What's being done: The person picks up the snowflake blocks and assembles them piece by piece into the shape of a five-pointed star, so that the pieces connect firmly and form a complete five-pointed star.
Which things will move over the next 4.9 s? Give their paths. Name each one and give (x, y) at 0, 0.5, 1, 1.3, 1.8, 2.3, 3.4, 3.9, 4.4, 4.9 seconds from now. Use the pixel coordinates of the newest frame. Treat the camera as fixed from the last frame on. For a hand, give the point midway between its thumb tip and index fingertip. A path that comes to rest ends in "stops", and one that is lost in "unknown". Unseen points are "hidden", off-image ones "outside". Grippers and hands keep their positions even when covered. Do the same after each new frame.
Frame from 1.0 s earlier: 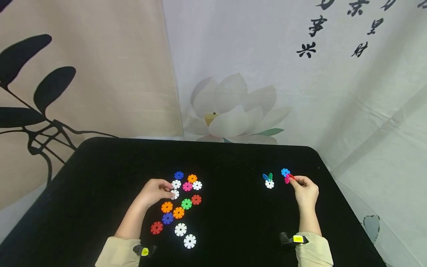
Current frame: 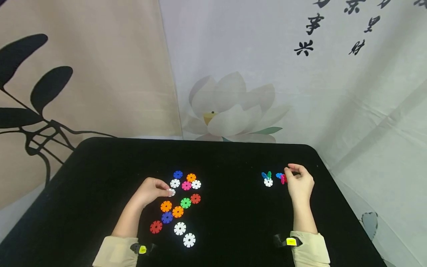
white snowflake block: (171, 192) (167, 187) (169, 181) (171, 179) (172, 177) (178, 178) (205, 195) stops
white snowflake block: (189, 240) (189, 240) (189, 240) (189, 240) (191, 239) (202, 214) (217, 193) stops
left hand: (167, 191) (164, 184) (165, 178) (165, 176) (166, 174) (172, 176) (200, 192) stops
right hand: (284, 167) (235, 177) (190, 223) (183, 239) (185, 238) (199, 211) (216, 193) stops

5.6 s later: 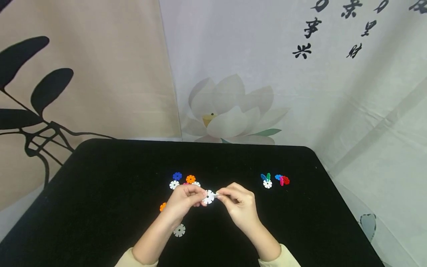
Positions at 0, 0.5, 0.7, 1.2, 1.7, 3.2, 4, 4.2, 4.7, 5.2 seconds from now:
white snowflake block: (209, 197) (209, 199) (209, 196) (217, 188) (218, 190) (215, 201) (212, 208) (214, 209) (215, 208) (216, 201)
white snowflake block: (216, 195) (217, 194) (218, 193) (226, 186) (227, 187) (223, 194) (220, 199) (220, 200) (220, 198) (217, 190)
orange snowflake block: (163, 207) (163, 207) (163, 207) (163, 207) (166, 207) (197, 188) (208, 197) (208, 199) (210, 198) (209, 193)
left hand: (203, 194) (204, 198) (197, 192) (168, 191) (163, 206) (193, 185) (204, 194) (205, 196) (207, 197) (205, 191)
right hand: (213, 194) (215, 192) (216, 192) (224, 186) (225, 187) (220, 193) (217, 198) stops

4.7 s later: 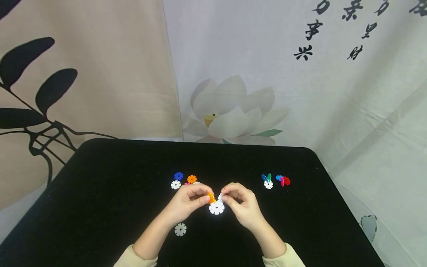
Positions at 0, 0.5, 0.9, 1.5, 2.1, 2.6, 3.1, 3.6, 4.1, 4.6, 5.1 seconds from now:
white snowflake block: (217, 207) (218, 201) (219, 196) (221, 197) (222, 197) (252, 184) (266, 196) stops
white snowflake block: (221, 197) (218, 189) (217, 185) (216, 186) (216, 187) (246, 176) (260, 190) (264, 190) stops
orange snowflake block: (211, 197) (211, 192) (211, 191) (213, 194) (214, 195) (242, 182) (258, 195) (262, 194) stops
left hand: (208, 197) (206, 191) (206, 190) (208, 194) (207, 194) (174, 180) (171, 183) (172, 185) (168, 186) (166, 186) (166, 181)
right hand: (219, 196) (217, 197) (218, 197) (219, 197) (220, 193) (248, 182) (262, 192) (265, 193) (252, 184) (215, 195) (182, 223)

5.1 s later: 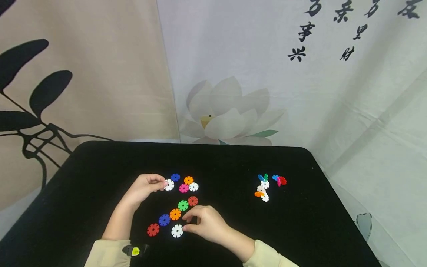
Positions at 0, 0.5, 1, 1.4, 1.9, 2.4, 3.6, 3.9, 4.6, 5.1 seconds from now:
white snowflake block: (169, 185) (172, 180) (174, 177) (175, 177) (192, 187) (203, 195) (207, 198) (208, 200) (218, 191) (217, 194)
white snowflake block: (177, 231) (177, 231) (183, 229) (201, 204) (215, 191) (215, 193) (216, 193) (217, 194) (228, 186) (226, 189)
left hand: (163, 182) (165, 179) (168, 177) (170, 175) (186, 184) (198, 192) (202, 197) (201, 197) (179, 198) (178, 201)
right hand: (179, 224) (173, 230) (181, 226) (199, 202) (215, 192) (215, 193) (215, 193) (216, 193) (227, 186) (226, 188)

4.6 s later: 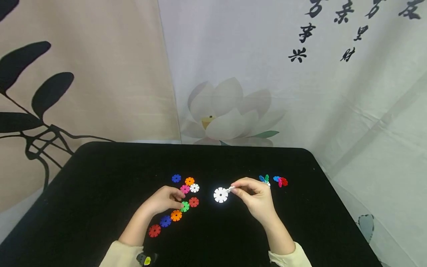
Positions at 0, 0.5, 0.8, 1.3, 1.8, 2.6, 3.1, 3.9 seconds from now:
white snowflake block: (221, 195) (220, 198) (221, 197) (220, 198) (213, 204) (213, 213) (213, 212) (213, 206)
white snowflake block: (230, 189) (229, 192) (230, 191) (229, 191) (222, 197) (219, 201) (220, 200) (221, 196)
green snowflake block: (185, 206) (184, 207) (183, 204) (187, 187) (198, 189) (209, 200) (210, 200) (212, 193)
left hand: (180, 200) (179, 204) (179, 204) (183, 187) (194, 188) (205, 199) (206, 196) (212, 199)
right hand: (229, 188) (228, 191) (229, 191) (228, 192) (222, 196) (218, 199) (218, 197) (220, 194)

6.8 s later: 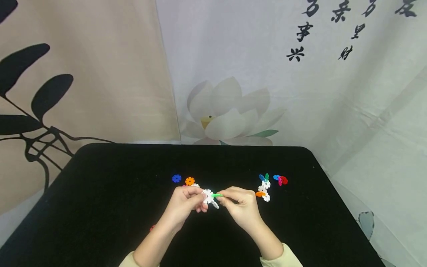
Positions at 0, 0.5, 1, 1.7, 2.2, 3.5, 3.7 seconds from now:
white snowflake block: (208, 197) (209, 198) (217, 189) (231, 187) stops
white snowflake block: (215, 204) (216, 206) (223, 197) (233, 194) (231, 190) stops
green snowflake block: (218, 196) (217, 197) (226, 189) (236, 190) stops
orange snowflake block: (178, 217) (178, 217) (178, 217) (178, 217) (177, 216) (172, 203) (175, 201)
left hand: (204, 195) (204, 197) (199, 190) (174, 205) (174, 214) (168, 201) (171, 199)
right hand: (214, 196) (212, 198) (221, 191) (233, 192) (232, 189) (192, 200) (195, 200)

